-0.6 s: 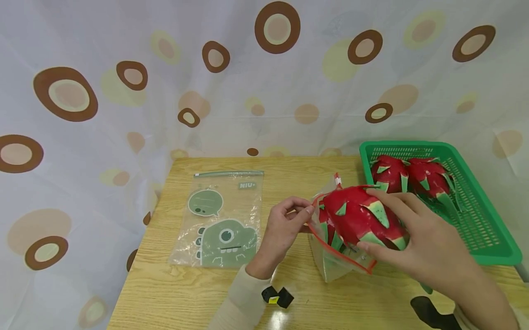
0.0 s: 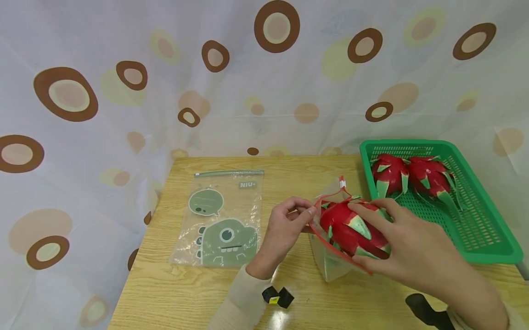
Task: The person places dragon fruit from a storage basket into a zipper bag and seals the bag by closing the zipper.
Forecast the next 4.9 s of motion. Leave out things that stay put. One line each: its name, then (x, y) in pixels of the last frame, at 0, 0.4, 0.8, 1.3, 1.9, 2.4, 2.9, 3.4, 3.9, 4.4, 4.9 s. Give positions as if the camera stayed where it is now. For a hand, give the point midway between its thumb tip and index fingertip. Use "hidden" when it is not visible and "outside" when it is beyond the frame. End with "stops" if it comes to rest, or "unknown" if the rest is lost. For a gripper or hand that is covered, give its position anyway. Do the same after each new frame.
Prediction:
clear bag with red zipper: (336, 249) (337, 251) (336, 250) (338, 250) (350, 228) (348, 231) (351, 232) (353, 230) (352, 228) (350, 225) (349, 223)
red dragon fruit: (355, 229) (350, 222) (344, 216) (342, 211) (337, 206) (338, 207) (342, 210) (343, 210) (342, 209) (338, 204) (341, 205)
left hand: (320, 208) (323, 210) (323, 210) (329, 215) (334, 224) (335, 220) (334, 214) (335, 213) (332, 215) (324, 202) (317, 171)
right hand: (354, 229) (348, 218) (345, 211) (343, 206) (342, 201) (336, 201) (366, 220) (378, 252) (386, 240) (387, 232) (393, 234)

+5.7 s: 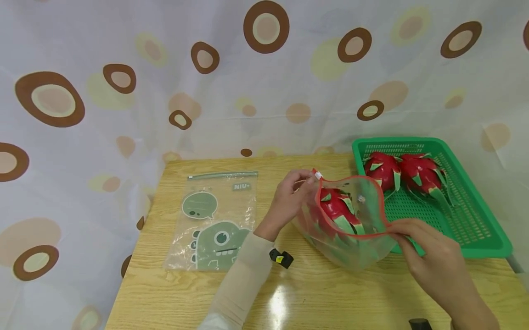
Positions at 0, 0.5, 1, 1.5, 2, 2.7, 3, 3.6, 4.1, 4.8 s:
clear bag with red zipper: (344, 225) (343, 223) (338, 224) (334, 221) stops
red dragon fruit: (336, 210) (331, 216) (325, 221) (326, 219) (326, 219) (322, 218) hidden hidden hidden (311, 225)
red dragon fruit: hidden (310, 224) (301, 236) (302, 237) (301, 236) (302, 239) stops
left hand: (319, 179) (306, 187) (298, 189) (296, 187) (301, 195) (305, 200) (305, 202) stops
right hand: (389, 231) (401, 218) (401, 205) (395, 196) (389, 195) (326, 202) (303, 203) (303, 204) stops

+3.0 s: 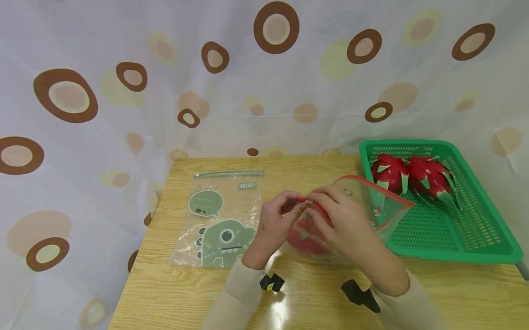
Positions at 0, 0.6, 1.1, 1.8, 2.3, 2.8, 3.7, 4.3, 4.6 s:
red dragon fruit: hidden hidden hidden (318, 224) (324, 227) (330, 226) (334, 225) stops
left hand: (312, 202) (312, 204) (312, 206) (310, 205) (304, 203) (302, 203) (299, 202) stops
right hand: (310, 202) (310, 203) (312, 204) (314, 204) (324, 203) (334, 203) (355, 204) (378, 205) (396, 207)

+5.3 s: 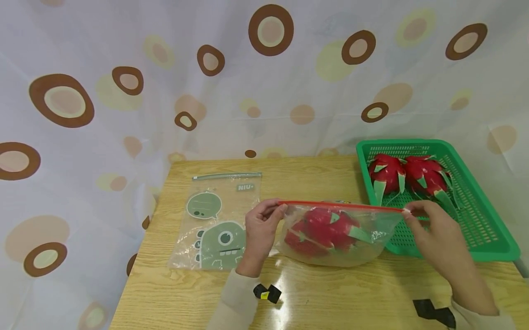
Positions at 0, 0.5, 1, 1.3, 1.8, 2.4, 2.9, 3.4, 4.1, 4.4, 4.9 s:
clear bag with red zipper: (337, 233) (338, 233) (338, 234) (334, 227) (326, 217) (324, 218) (313, 219) (309, 227) (311, 215) (309, 207) (308, 196)
red dragon fruit: (331, 227) (334, 226) (333, 227) (329, 222) (321, 211) (320, 211) (317, 201) (316, 207) (318, 201) (318, 197) (316, 186)
red dragon fruit: (303, 240) (305, 240) (303, 236) (302, 232) hidden hidden (315, 243) (322, 245) (323, 234) (323, 229) (329, 214)
left hand: (291, 203) (292, 203) (308, 226) (322, 244) (331, 249) (310, 227) (296, 217) (293, 215) (289, 205) (312, 224) (310, 217)
right hand: (402, 210) (386, 218) (378, 226) (371, 223) (349, 217) (336, 223) (328, 226) (332, 239) (323, 234) (321, 229) (317, 215)

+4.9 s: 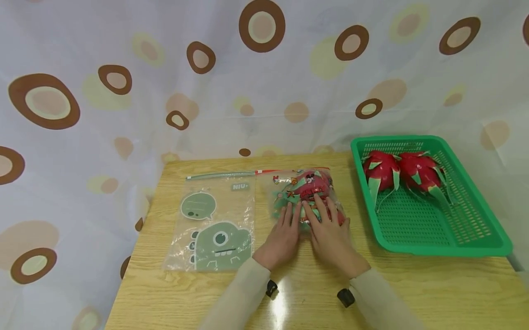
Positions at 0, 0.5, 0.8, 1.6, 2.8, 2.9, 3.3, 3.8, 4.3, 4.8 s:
clear bag with red zipper: (303, 194) (307, 183) (308, 177) (310, 172) (315, 177) stops
red dragon fruit: (311, 184) (313, 172) (315, 165) stops
red dragon fruit: (324, 213) (326, 198) (328, 192) (329, 185) (328, 190) stops
clear zipper bag with green monster print: (212, 222) (212, 222) (212, 222) (212, 222) (212, 222) (212, 222) (212, 222) (219, 224) (219, 226) (223, 217)
left hand: (305, 215) (306, 200) (308, 192) (310, 185) (246, 196) (239, 197) (204, 206) (190, 217) (198, 217) (211, 209)
right hand: (312, 213) (312, 199) (314, 194) (318, 187) (286, 212) (281, 216) (267, 229) (263, 231) (266, 230) (270, 226)

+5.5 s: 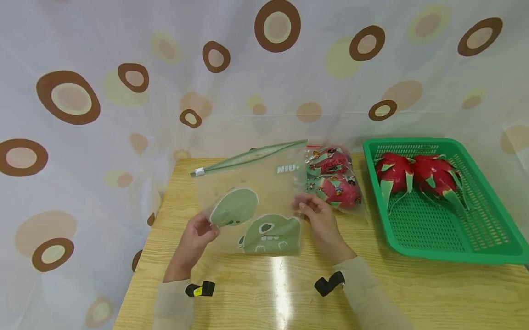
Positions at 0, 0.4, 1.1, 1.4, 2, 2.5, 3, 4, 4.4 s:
clear zipper bag with green monster print: (252, 202) (267, 218) (268, 235) (260, 229) (234, 212) (266, 218) (252, 221) (261, 226) (268, 220)
left hand: (231, 218) (240, 221) (254, 204) (240, 196) (242, 195) (276, 207) (291, 218) (284, 207) (274, 203)
right hand: (302, 199) (313, 201) (304, 204) (305, 195) (261, 226) (281, 210) (293, 218) (306, 217) (315, 217)

